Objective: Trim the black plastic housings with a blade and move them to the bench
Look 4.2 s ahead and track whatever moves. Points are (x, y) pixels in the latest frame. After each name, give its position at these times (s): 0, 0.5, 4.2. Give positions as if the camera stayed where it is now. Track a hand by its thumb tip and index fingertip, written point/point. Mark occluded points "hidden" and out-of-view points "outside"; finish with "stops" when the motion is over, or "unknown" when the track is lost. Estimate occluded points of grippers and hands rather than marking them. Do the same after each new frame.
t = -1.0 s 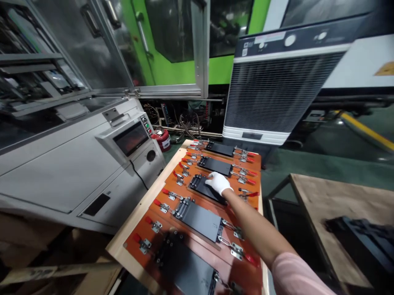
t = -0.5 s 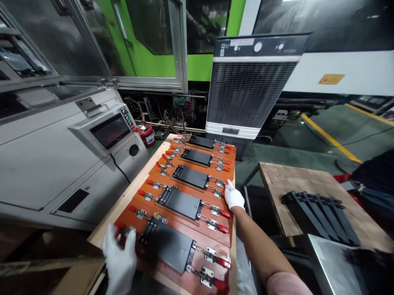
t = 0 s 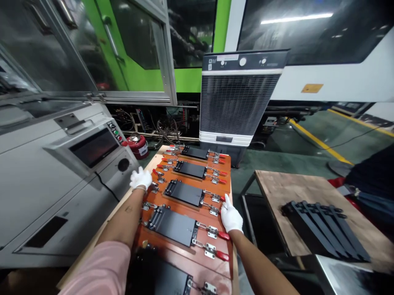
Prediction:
black plastic housing: (174, 225) (174, 225) (172, 239)
left hand: (148, 169)/(141, 167) (157, 175)/(158, 165) (149, 235)/(152, 227)
right hand: (225, 204)/(227, 196) (225, 205)/(227, 196) outside/(228, 290)

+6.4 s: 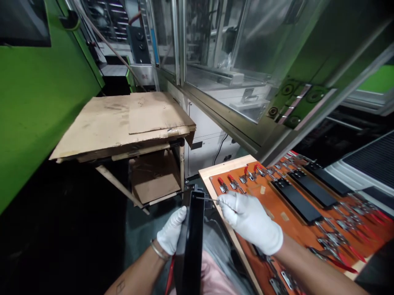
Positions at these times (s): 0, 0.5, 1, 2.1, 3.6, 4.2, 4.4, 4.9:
black plastic housing: (192, 242) (191, 227) (193, 253) (208, 227) hidden (190, 192) (190, 187) (194, 186)
thin metal trimming blade: (211, 200) (204, 255) (222, 211) (213, 200) (213, 213) (218, 219) (220, 225) (221, 219)
left hand: (187, 205)/(194, 214) (183, 193)/(189, 205) (195, 217)/(202, 222) (200, 199)/(202, 192) unknown
right hand: (220, 202)/(224, 212) (219, 255)/(222, 275) (242, 214)/(243, 221) (222, 202)/(227, 216) (224, 223)/(224, 240) (229, 227)/(237, 243) (231, 231)/(240, 249) (232, 228)/(236, 246)

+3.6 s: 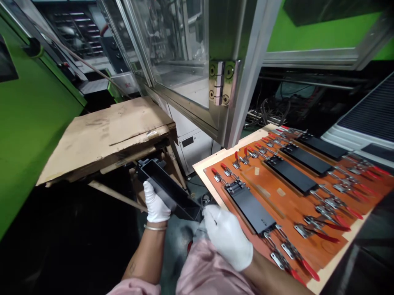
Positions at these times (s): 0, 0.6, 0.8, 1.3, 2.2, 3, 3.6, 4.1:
black plastic housing: hidden (175, 190) (174, 185) (178, 183) (183, 190) (201, 209) (197, 222) (201, 217)
thin metal trimming blade: (198, 205) (203, 209) (203, 215) (203, 209) (209, 206) (208, 218) (227, 177) (217, 196)
right hand: (208, 212)/(210, 228) (213, 215)/(221, 228) (214, 218)/(223, 233) (214, 215)/(218, 231) (220, 213)/(223, 228) (224, 220)/(228, 229) (218, 182)/(215, 177) (217, 194)/(213, 182)

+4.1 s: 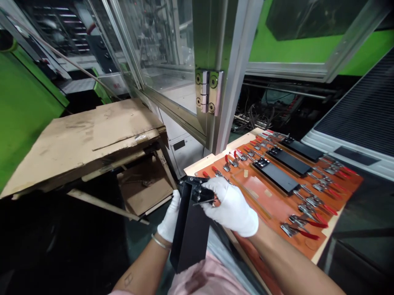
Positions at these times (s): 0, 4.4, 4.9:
black plastic housing: (191, 224) (192, 199) (194, 192)
thin metal trimming blade: (207, 202) (205, 182) (196, 198)
left hand: (180, 190)/(198, 199) (189, 189)/(191, 188) (191, 187)/(193, 187)
right hand: (207, 199)/(202, 187) (205, 193)/(202, 202) (205, 196)/(200, 202)

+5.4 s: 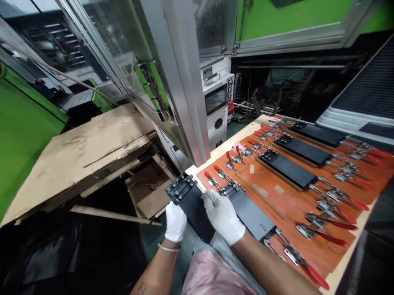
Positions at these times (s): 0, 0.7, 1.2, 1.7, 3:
black plastic housing: (192, 206) (191, 202) (193, 209) (194, 206) (194, 197)
thin metal trimming blade: (200, 191) (193, 204) (199, 187) (196, 188) (190, 203)
right hand: (204, 199)/(199, 205) (199, 200)/(194, 205) (201, 198)/(198, 206) (203, 196)/(202, 207) (195, 204)/(192, 214)

